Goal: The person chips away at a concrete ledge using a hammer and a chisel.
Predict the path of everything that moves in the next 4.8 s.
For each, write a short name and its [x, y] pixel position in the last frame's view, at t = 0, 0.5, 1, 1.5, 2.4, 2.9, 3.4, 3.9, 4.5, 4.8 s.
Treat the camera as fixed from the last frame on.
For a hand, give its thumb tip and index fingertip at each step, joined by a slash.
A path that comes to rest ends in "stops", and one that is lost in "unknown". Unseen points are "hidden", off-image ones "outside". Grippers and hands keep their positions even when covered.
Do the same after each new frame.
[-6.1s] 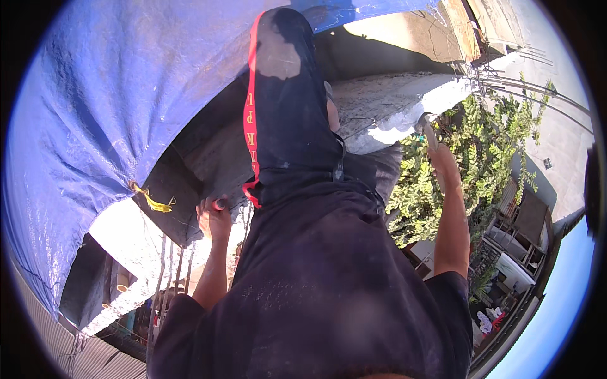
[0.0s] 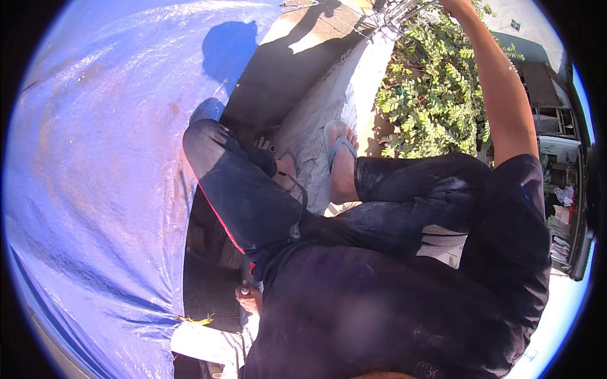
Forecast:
claw hammer with wooden handle: hidden outside [441, 18] [417, 36] [406, 39] [387, 53] [365, 52] [352, 73] [379, 53] [371, 86]
chisel with orange-red handle: hidden [246, 294] [245, 297] [244, 298] [250, 72] [310, 99] [316, 98] [322, 97] [327, 98] [330, 113]
right hand: outside outside [434, 21]/[446, 17] [417, 40]/[427, 35] [409, 49]/[410, 40] [385, 63]/[387, 58] [372, 59]/[372, 52] [364, 81]/[370, 74] [374, 66]/[380, 60] [383, 97]/[389, 90]

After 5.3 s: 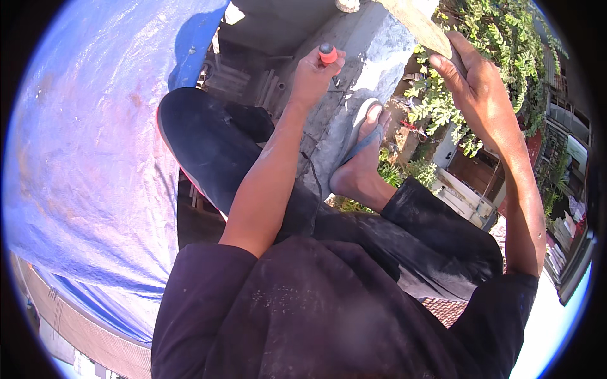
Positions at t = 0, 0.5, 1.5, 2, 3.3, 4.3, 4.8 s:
claw hammer with wooden handle: [422, 30] [415, 17] [399, 48] [411, 52] [442, 97] [424, 166] [425, 169]
chisel with orange-red handle: [329, 59] [331, 59] [338, 64] [303, 43] [347, 95] [355, 104] [354, 97]
left hand: [342, 60]/[341, 56] [345, 61]/[344, 54] [353, 67]/[351, 61] [320, 45]/[313, 43] [364, 115]/[359, 88] [367, 121]/[357, 106] [364, 117]/[353, 105]
right hand: [435, 57]/[440, 43] [413, 38]/[420, 22] [413, 71]/[427, 64] [418, 67]/[431, 68] [431, 112]/[435, 115] [415, 191]/[423, 187] [400, 197]/[413, 185]

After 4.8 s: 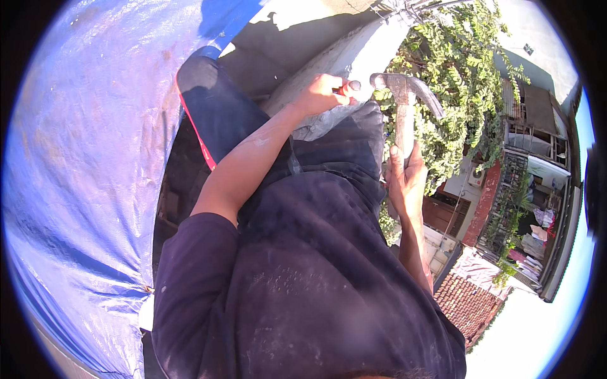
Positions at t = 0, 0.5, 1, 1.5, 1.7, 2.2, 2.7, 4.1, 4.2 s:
claw hammer with wooden handle: [405, 125] [406, 127] [407, 127] [427, 137] [383, 127] [398, 128] [388, 125] [369, 100] [369, 101]
chisel with orange-red handle: [346, 89] [344, 90] [338, 94] [342, 99] [336, 97] [341, 88] [344, 97] [245, 101] [247, 102]
left hand: [354, 103]/[345, 96] [348, 101]/[341, 98] [345, 107]/[342, 98] [348, 112]/[344, 98] [346, 110]/[340, 102] [349, 101]/[340, 96] [351, 108]/[349, 94] [234, 92]/[233, 82] [243, 89]/[243, 80]
right hand: [391, 145]/[397, 147] [386, 146]/[394, 144] [392, 149]/[392, 149] [405, 155]/[405, 151] [384, 149]/[393, 148] [386, 149]/[394, 144] [390, 145]/[399, 138] [366, 110]/[376, 109] [367, 111]/[377, 110]

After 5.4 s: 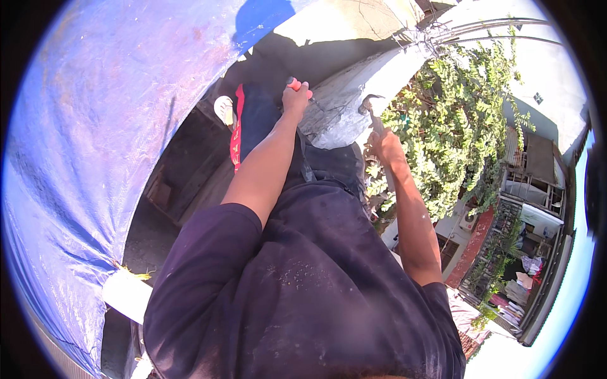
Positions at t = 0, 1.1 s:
chisel with orange-red handle: [300, 89] [314, 94]
left hand: [305, 82]/[301, 84] [322, 91]/[314, 92]

